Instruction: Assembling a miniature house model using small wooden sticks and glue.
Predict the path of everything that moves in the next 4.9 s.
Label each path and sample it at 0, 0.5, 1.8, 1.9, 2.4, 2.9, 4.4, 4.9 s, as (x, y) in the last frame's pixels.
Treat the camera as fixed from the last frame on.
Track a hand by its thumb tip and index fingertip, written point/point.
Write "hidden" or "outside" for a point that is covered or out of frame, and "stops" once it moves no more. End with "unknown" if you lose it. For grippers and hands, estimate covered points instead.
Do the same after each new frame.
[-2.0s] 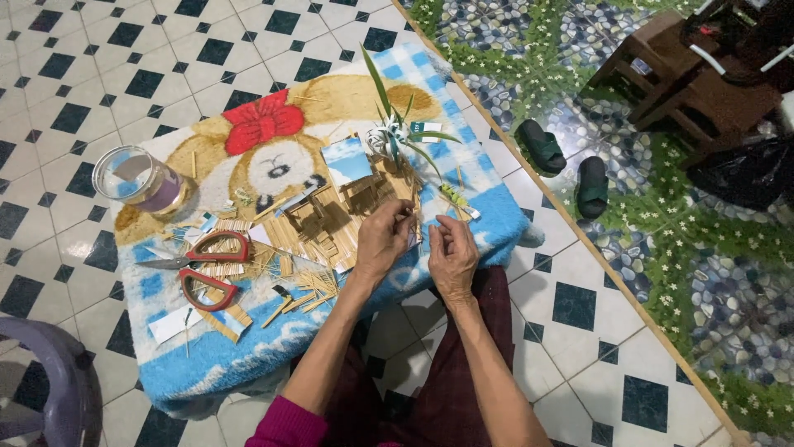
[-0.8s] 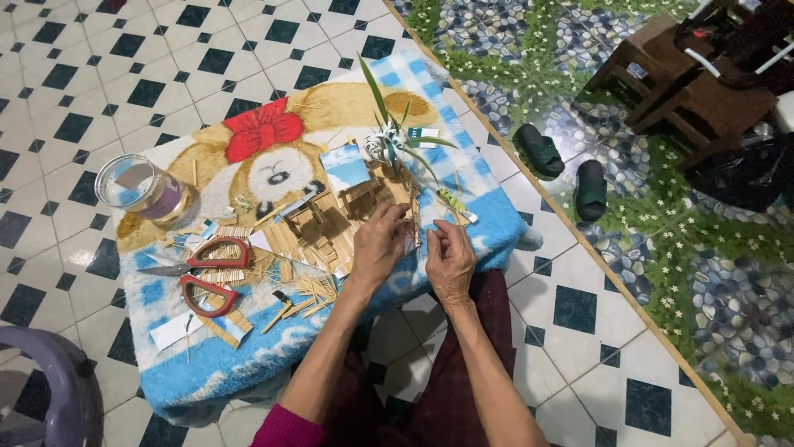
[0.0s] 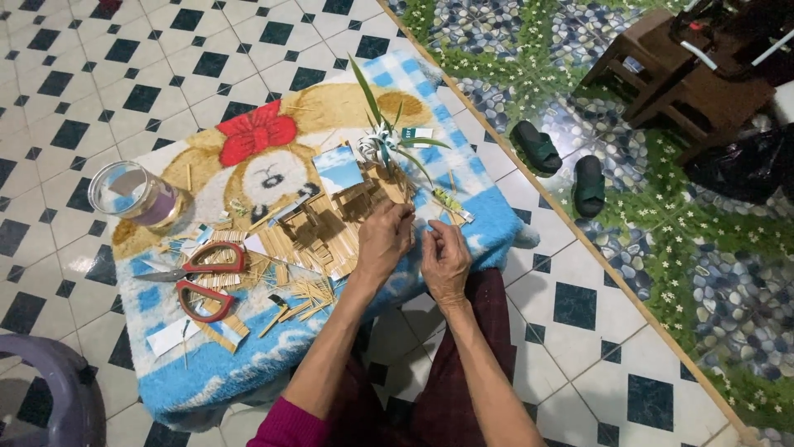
thin wooden toothpick: hidden hidden (418, 173) (421, 167) hidden hidden (432, 166) hidden
short flat wooden stick: hidden hidden hidden hidden hidden hidden (447, 179) (391, 257)
left hand: (412, 219)/(413, 212) (409, 227)/(406, 211) (319, 349)/(318, 331) (318, 351)/(318, 332) (320, 349)/(321, 334) (322, 349)/(323, 333) (324, 349)/(325, 334) (388, 275)/(386, 262)
right hand: (426, 229)/(427, 224) (426, 231)/(426, 228) (423, 185)/(423, 182) (415, 179)/(415, 176) (401, 182)/(401, 175) (419, 180)/(418, 179) (431, 175)/(435, 177) (400, 275)/(410, 232)

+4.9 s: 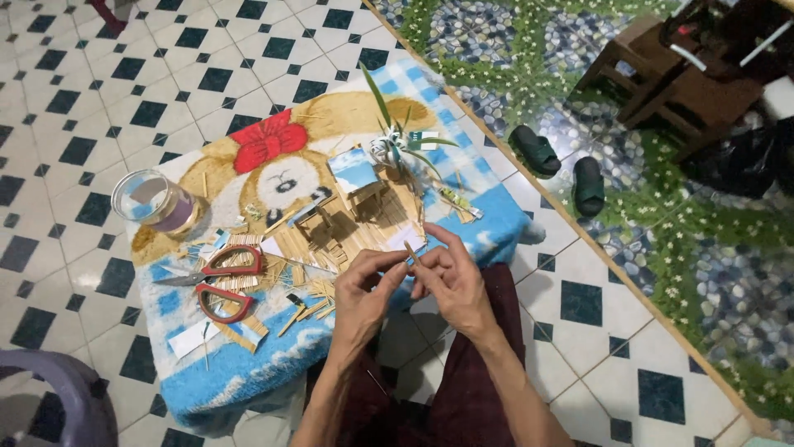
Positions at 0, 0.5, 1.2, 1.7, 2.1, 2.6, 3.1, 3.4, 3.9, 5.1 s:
short flat wooden stick: (409, 250) (415, 219) (427, 197) (430, 195) (429, 192) (433, 192) (427, 194) (429, 192) (430, 189) (427, 195)
left hand: (407, 267)/(404, 254) (415, 223)/(414, 217) (427, 199)/(425, 192) (430, 196)/(427, 192) (429, 192)/(426, 188) (434, 191)/(430, 188) (431, 198)/(427, 193) (429, 197)/(429, 186) (431, 191)/(428, 189) (426, 198)/(424, 185)
right hand: (419, 267)/(426, 225) (456, 227)/(458, 197) (461, 197)/(456, 177) (461, 198)/(455, 175) (460, 200)/(453, 177) (458, 201)/(451, 176) (456, 202)/(449, 174) (456, 201)/(449, 176) stops

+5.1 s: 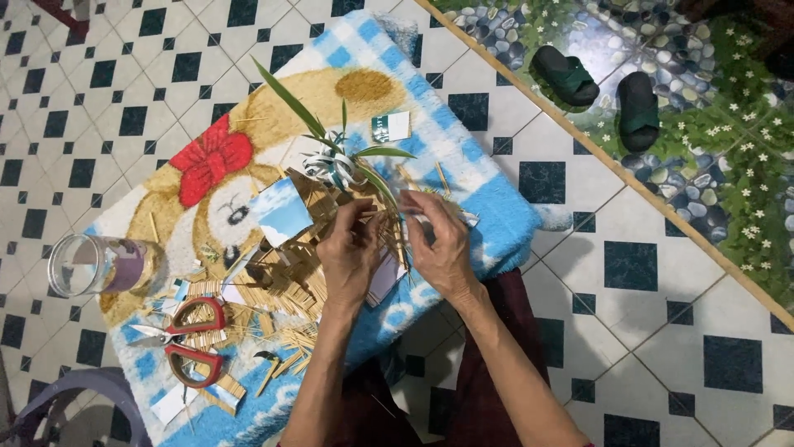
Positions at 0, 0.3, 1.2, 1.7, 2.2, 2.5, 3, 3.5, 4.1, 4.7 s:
left hand: (378, 214)/(373, 199) (375, 215)/(370, 196) (382, 211)/(374, 194) (379, 213)/(376, 201) (379, 217)/(377, 197) (383, 211)/(382, 196) (377, 220)/(374, 198) (361, 248)/(355, 217) (379, 218)/(375, 198) (385, 209)/(386, 203)
right hand: (410, 214)/(401, 190) (382, 213)/(380, 203) (413, 207)/(403, 204) stops

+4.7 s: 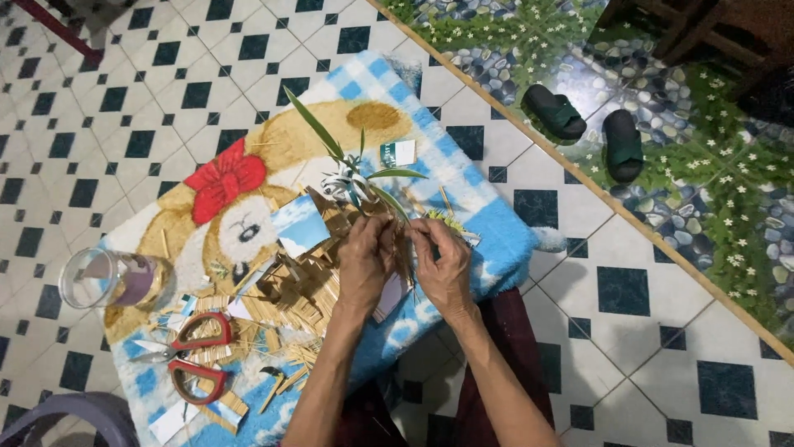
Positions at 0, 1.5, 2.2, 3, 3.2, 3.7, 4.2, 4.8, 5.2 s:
thin wooden toothpick: (403, 227) (403, 242) (393, 240) (399, 213) (404, 227) (418, 269) (424, 379) (383, 364) (398, 343)
short flat wooden stick: hidden hidden hidden hidden (407, 188) (418, 263) (388, 345) (365, 335) (372, 365)
left hand: (393, 227)/(394, 222) (367, 387)/(366, 362) (336, 409)/(334, 383) (360, 388)/(361, 363) (359, 388)/(362, 362) (362, 367)/(366, 345) (383, 357)/(382, 344) (377, 342)/(375, 334) (369, 365)/(364, 357)
right hand: (416, 224)/(407, 224) (414, 257)/(412, 250) (413, 255)/(416, 253) (410, 221)/(414, 219) (410, 198)/(416, 201) (426, 274)/(424, 277) (413, 344)/(407, 363) (390, 363)/(391, 376) (417, 333)/(415, 338)

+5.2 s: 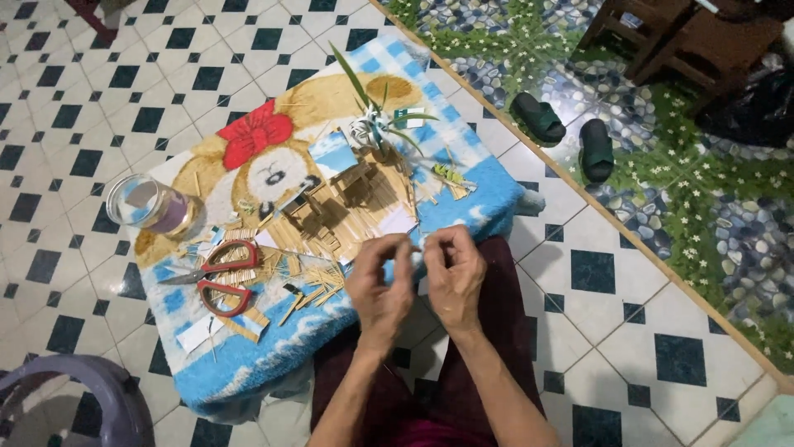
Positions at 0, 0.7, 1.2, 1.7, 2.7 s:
thin wooden toothpick: (418, 248) (421, 245) (461, 164) (460, 162) (462, 168)
short flat wooden stick: (404, 242) (413, 246) (382, 211) (401, 178) (414, 169)
left hand: (402, 243)/(399, 234) (420, 253)/(416, 247) (385, 211)/(381, 212) (405, 181)/(403, 178) (417, 171)/(414, 171)
right hand: (434, 239)/(432, 245) (429, 240)/(427, 246) (478, 167)/(471, 175) (477, 160)/(473, 166) (483, 155)/(478, 161)

